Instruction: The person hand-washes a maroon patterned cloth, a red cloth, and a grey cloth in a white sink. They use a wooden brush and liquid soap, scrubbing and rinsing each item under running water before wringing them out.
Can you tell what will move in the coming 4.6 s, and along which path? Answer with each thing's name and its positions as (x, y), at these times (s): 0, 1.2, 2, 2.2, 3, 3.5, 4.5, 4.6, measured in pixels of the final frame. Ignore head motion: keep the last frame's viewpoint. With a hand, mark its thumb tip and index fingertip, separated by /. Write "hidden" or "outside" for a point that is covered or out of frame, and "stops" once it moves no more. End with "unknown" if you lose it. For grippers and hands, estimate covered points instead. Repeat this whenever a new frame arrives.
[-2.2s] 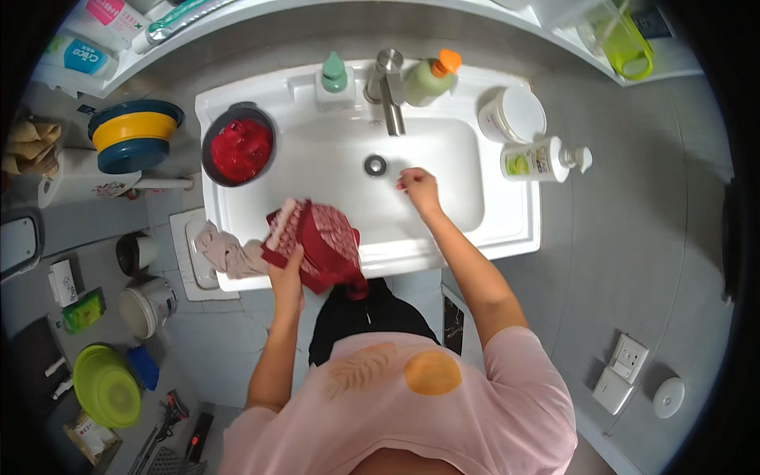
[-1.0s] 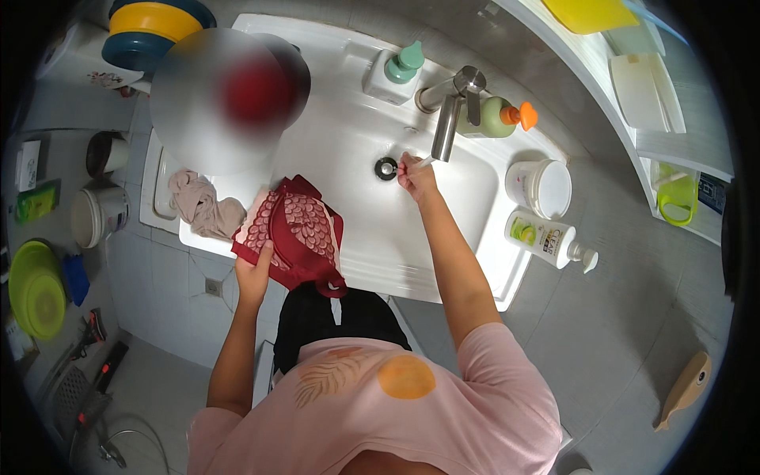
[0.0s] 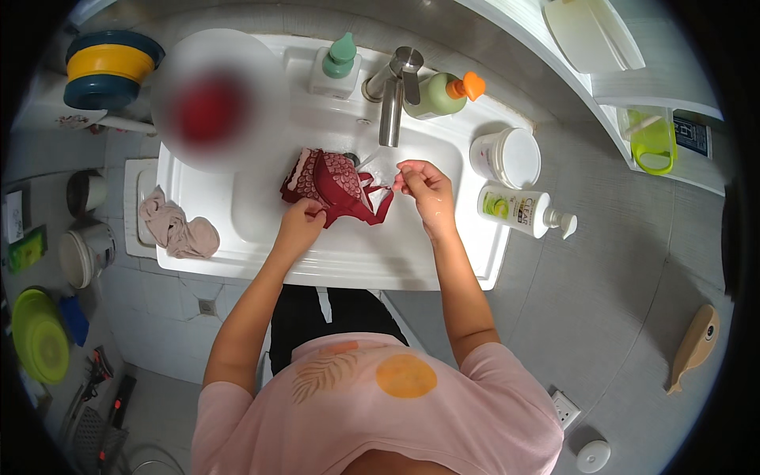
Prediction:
maroon patterned bra: (334, 185) (345, 180) (364, 198) (368, 207) (387, 225) (391, 214) (357, 193) (356, 187)
left hand: (322, 214)/(317, 207) (363, 193)/(364, 196) (327, 197)/(332, 193) (347, 203)/(369, 197) (377, 244)/(374, 205) (378, 228)/(389, 212) (289, 193)/(289, 182) (300, 194)/(303, 179)
right hand: (406, 167)/(398, 165) (345, 208)/(358, 168) (425, 191)/(422, 181) (419, 183)/(418, 164) (414, 195)/(416, 185) (433, 257)/(438, 238) (417, 175)/(416, 174) (410, 171)/(413, 170)

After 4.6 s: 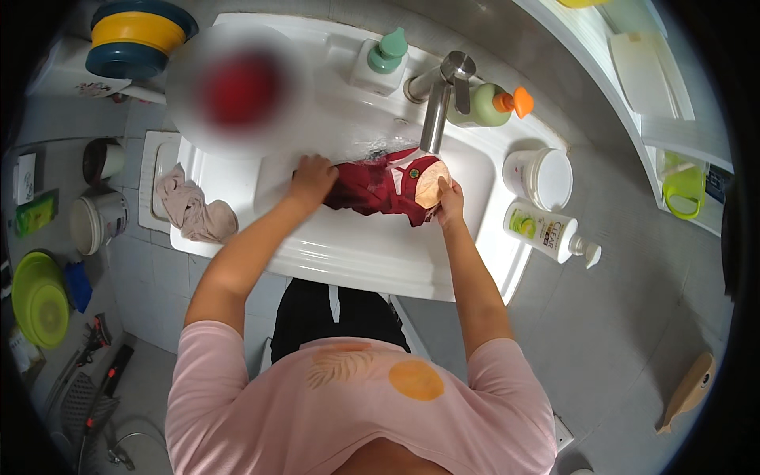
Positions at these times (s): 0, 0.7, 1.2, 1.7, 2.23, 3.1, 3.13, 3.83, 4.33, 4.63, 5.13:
maroon patterned bra: (382, 186) (357, 170) (356, 175) (362, 173) (368, 172) (426, 210) (423, 213) (414, 186) (373, 186) (379, 203) (379, 203)
left hand: (325, 187)/(330, 172) (323, 210)/(329, 192) (324, 207)/(329, 194) (331, 187)/(332, 177) (330, 202)/(331, 192) (375, 218)/(389, 195) (373, 227)/(391, 201) (371, 225)/(398, 210) (353, 176)/(346, 161) (312, 200)/(313, 192) (275, 217)/(281, 208)
right hand: (438, 176)/(441, 175) (361, 173)/(362, 163) (378, 164)/(379, 157) (384, 178)/(389, 167) (401, 172)/(403, 164) (474, 254)/(469, 233) (463, 252)/(458, 232) (444, 243)/(446, 217) (416, 178)/(422, 168) (430, 216)/(417, 207) (620, 89)/(675, 123)

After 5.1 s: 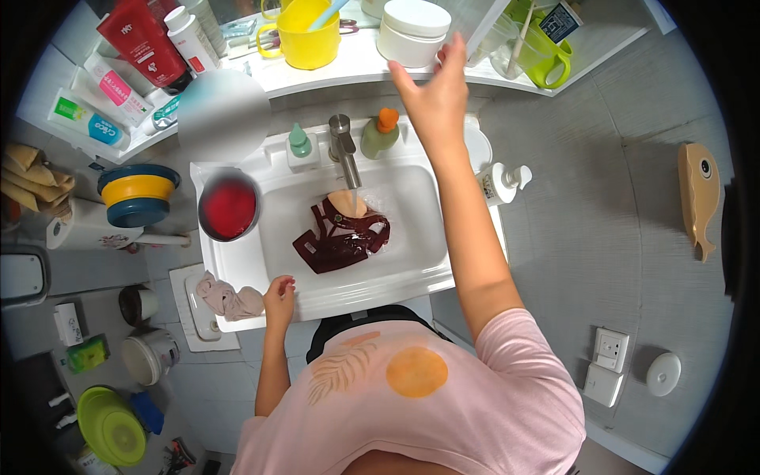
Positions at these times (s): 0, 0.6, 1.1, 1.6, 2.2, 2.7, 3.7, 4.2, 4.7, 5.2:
white plastic jar: (411, 42) (375, 218) (368, 250) (391, 236) (363, 262) (365, 266) (406, 50) stops
white jar lid: (417, 18) (363, 208) (343, 248) (297, 270) (349, 263) (357, 255) (410, 23) stops
left hand: (288, 285)/(290, 277) (318, 287)/(293, 252) (351, 248)/(336, 224) (296, 260)/(294, 252) (363, 262)/(346, 231) (348, 278)/(345, 235) (297, 289)/(302, 287) (372, 120)/(370, 115) (392, 97)/(385, 111) (386, 97)/(379, 110)
right hand: (398, 65)/(456, 37) (372, 240)/(390, 168) (372, 266)/(372, 225) (383, 255)/(403, 206) (365, 280)/(361, 235) (379, 286)/(362, 236) (410, 133)/(407, 124) (396, 136)/(380, 136) (388, 122)/(373, 122) (385, 124)/(373, 119)

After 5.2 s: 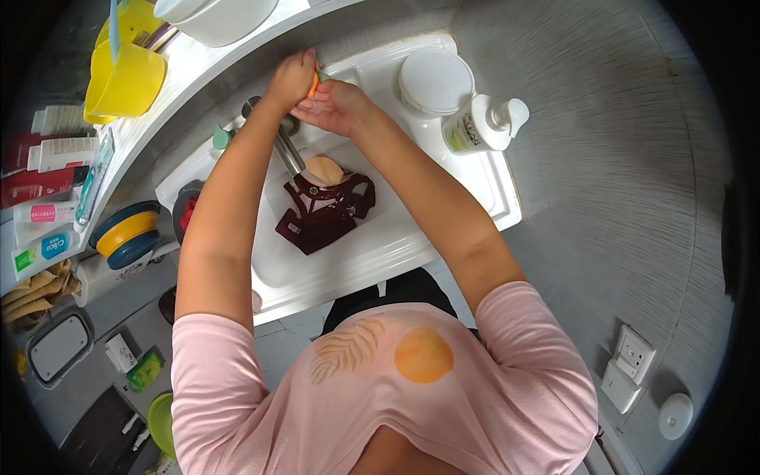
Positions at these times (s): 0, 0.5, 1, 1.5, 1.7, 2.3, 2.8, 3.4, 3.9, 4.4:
maroon patterned bra: (325, 207) (325, 207) (325, 207) (325, 207) (325, 207) (325, 207) (326, 205) (306, 223) (314, 223) (318, 226)
left hand: (311, 49)/(314, 65) (317, 51)/(314, 64) (320, 50)/(318, 64) (323, 52)/(308, 71) (317, 49)/(303, 68) (286, 192)/(284, 189) (318, 185)/(319, 185) (324, 216)/(324, 205) (331, 217)/(331, 206) (325, 211)/(335, 204)
right hand: (315, 84)/(301, 83) (322, 88)/(308, 88) (328, 84)/(311, 86) (345, 85)/(326, 92) (350, 87)/(331, 95) (370, 156)/(363, 158) (339, 167)/(338, 172) (314, 205)/(307, 198) (320, 188)/(325, 181) (330, 187)/(335, 181)

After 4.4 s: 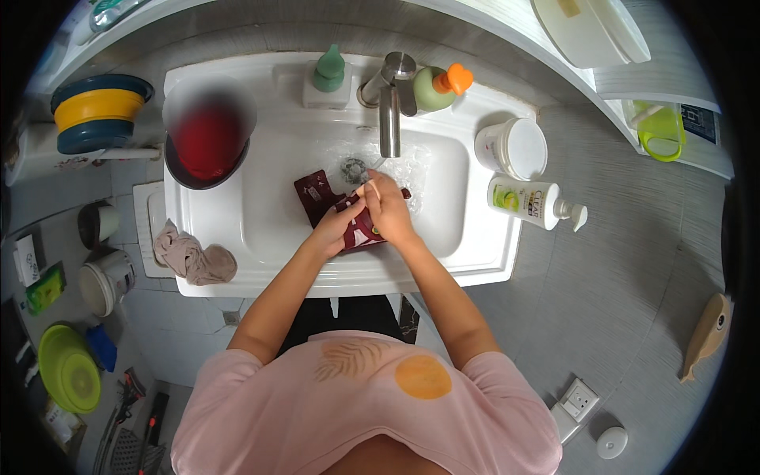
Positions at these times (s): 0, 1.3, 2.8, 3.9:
maroon patterned bra: (353, 214) (374, 222) (375, 210) (369, 208)
left hand: (360, 200)/(366, 196) (375, 206)/(379, 204) (381, 153)/(380, 123) (356, 219)/(353, 201)
right hand: (378, 180)/(378, 175) (396, 181)/(394, 185) (386, 187)/(390, 183) (448, 249)/(445, 230)

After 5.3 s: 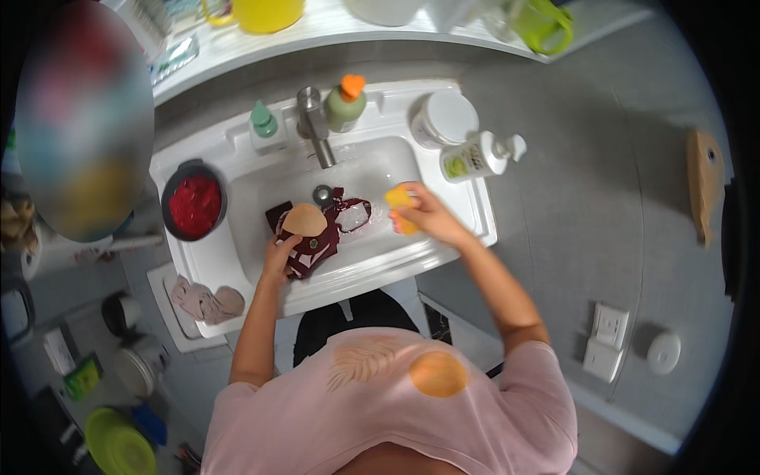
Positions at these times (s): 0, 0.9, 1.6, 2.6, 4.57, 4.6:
yellow soap bar: (401, 209) (304, 215) hidden hidden hidden hidden
left hand: (298, 238)/(293, 228) (316, 229)/(314, 215) (312, 240)/(317, 220) (312, 250)/(310, 236) (289, 219)/(280, 204) (290, 221)/(278, 205)
right hand: (401, 210)/(396, 192) (308, 216)/(300, 208) (324, 194)/(320, 192) (315, 215)/(310, 207) (294, 223)/(284, 220) (297, 224)/(285, 220)

